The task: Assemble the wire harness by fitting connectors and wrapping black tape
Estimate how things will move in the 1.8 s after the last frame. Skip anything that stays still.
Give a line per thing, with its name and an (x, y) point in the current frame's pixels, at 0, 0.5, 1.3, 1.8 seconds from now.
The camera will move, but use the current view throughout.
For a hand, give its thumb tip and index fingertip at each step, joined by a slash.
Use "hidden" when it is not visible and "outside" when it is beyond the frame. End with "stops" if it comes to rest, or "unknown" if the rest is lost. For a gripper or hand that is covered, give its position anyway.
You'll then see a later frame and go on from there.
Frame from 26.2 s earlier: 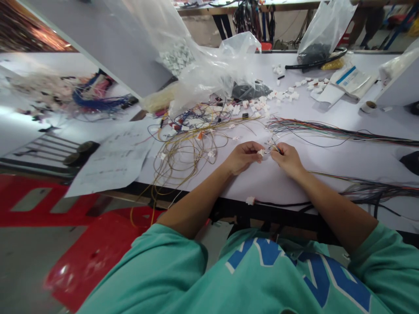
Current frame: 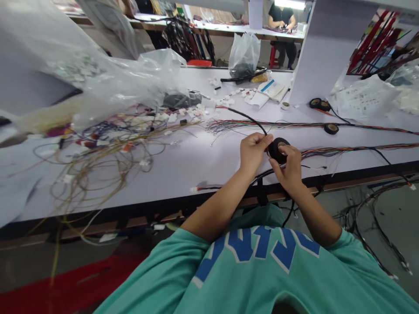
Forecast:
multicolored wire harness: (266, 136) (248, 153) (249, 145) (254, 142)
white plastic connector: (209, 105) (189, 160) (171, 135) (186, 119)
large black tape roll: (280, 150) (271, 149) (274, 151) (260, 161)
left hand: (272, 133)/(268, 145) (266, 150)/(265, 152) (257, 143)/(255, 151) (254, 135)/(260, 139)
right hand: (271, 160)/(274, 149) (261, 149)/(255, 148) (271, 154)/(268, 149) (262, 154)/(262, 155)

